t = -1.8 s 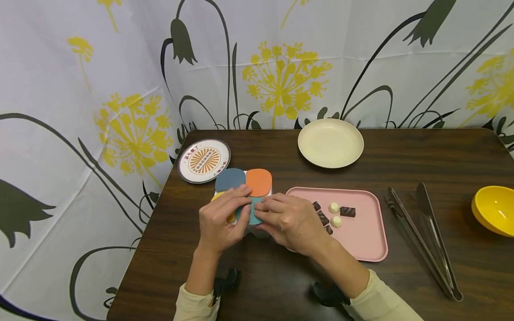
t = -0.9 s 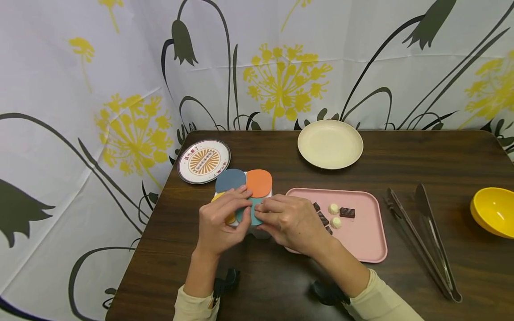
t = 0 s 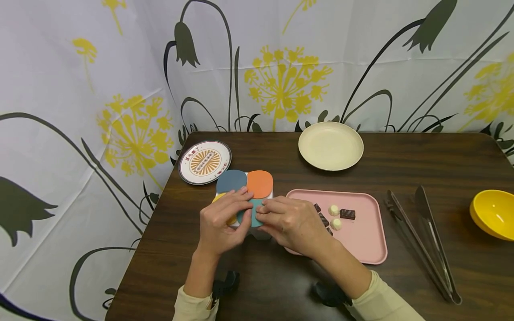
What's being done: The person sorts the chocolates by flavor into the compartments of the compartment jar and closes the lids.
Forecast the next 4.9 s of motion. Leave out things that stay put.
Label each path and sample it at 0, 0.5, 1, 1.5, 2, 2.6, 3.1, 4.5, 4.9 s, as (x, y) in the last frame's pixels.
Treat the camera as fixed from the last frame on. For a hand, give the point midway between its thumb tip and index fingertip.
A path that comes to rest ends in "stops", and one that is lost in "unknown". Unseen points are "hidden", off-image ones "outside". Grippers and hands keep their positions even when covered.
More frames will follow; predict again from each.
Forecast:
left hand: (241, 207) (241, 205) (246, 214) (248, 224) (252, 222) (257, 219) (256, 217) stops
right hand: (247, 221) (251, 217) (262, 205) (266, 199) (262, 212) (260, 218) (263, 220) (265, 216) (265, 216)

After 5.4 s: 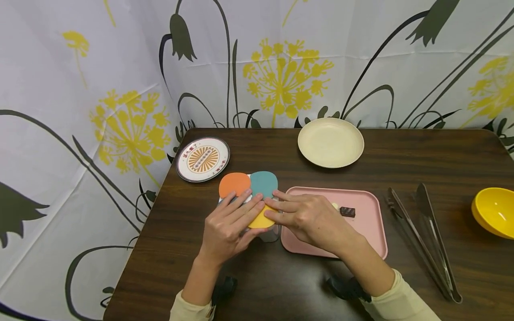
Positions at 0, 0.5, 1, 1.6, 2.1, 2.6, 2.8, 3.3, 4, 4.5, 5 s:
left hand: (255, 213) (252, 210) (245, 204) (244, 202) stops
right hand: (263, 214) (261, 210) (259, 202) (258, 192) (256, 189) (259, 193) (261, 197) (295, 203) (404, 212) (413, 221) (410, 224)

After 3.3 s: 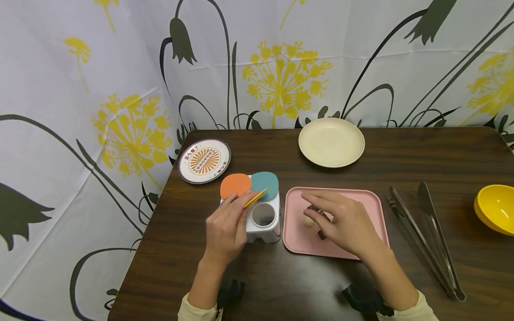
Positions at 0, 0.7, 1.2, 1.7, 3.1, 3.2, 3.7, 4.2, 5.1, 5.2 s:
metal tongs: (430, 239) (430, 239) (431, 236) (432, 236) (405, 227) (400, 230) (396, 233) (399, 229) (401, 223) (400, 221)
dark chocolate piece: (349, 211) (349, 211) (349, 211) (349, 211) (349, 211) (349, 211) (349, 211) (353, 207) (354, 200) (352, 199)
right hand: (296, 203) (406, 211) (414, 220) (412, 223) (384, 221) (380, 223) (376, 227) (376, 224) (382, 221) (381, 220)

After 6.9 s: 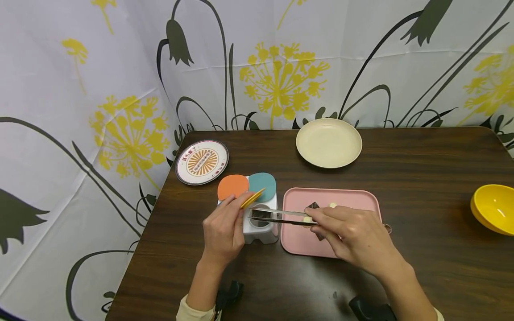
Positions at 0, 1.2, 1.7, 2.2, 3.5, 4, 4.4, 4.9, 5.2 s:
metal tongs: (313, 219) (312, 220) (343, 221) (365, 243) (366, 245) (368, 242) (367, 237) (354, 228) (333, 225)
dark chocolate piece: (320, 235) (320, 235) (320, 235) (320, 235) (322, 235) (328, 232) (325, 225) (310, 219) (288, 221)
right hand: (298, 220) (299, 221) (334, 223) (349, 243) (349, 245) (350, 242) (352, 238) (343, 230) (324, 227)

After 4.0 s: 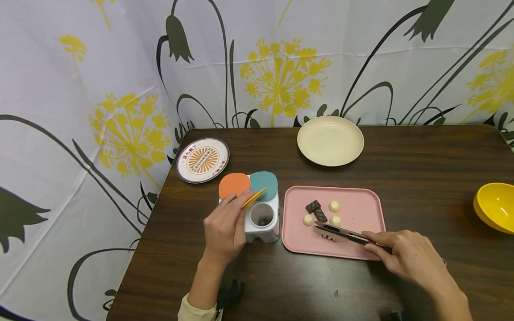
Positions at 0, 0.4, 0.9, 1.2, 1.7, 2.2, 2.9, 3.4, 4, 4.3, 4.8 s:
metal tongs: (369, 241) (369, 236) (356, 227) (335, 224) (310, 220) (308, 220) (311, 221) (349, 221) (359, 224) stops
dark chocolate piece: (329, 231) (327, 223) (312, 218) (289, 220) (264, 220) (263, 219) hidden hidden hidden hidden hidden
right hand: (352, 241) (353, 236) (345, 229) (326, 226) (298, 222) (295, 221) (303, 222) (334, 222) (342, 225) stops

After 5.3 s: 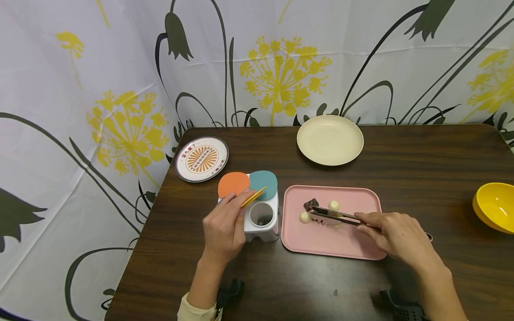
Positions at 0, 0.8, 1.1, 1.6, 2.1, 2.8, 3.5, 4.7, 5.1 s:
metal tongs: (362, 222) (362, 221) (364, 220) (358, 214) (326, 216) (312, 217) (323, 212) (351, 211) (351, 211)
dark chocolate piece: (320, 213) (320, 212) (320, 210) (306, 203) (270, 214) (261, 216) hidden hidden hidden
right hand: (345, 221) (344, 221) (346, 221) (343, 216) (312, 218) (298, 218) (312, 213) (330, 211) (331, 211)

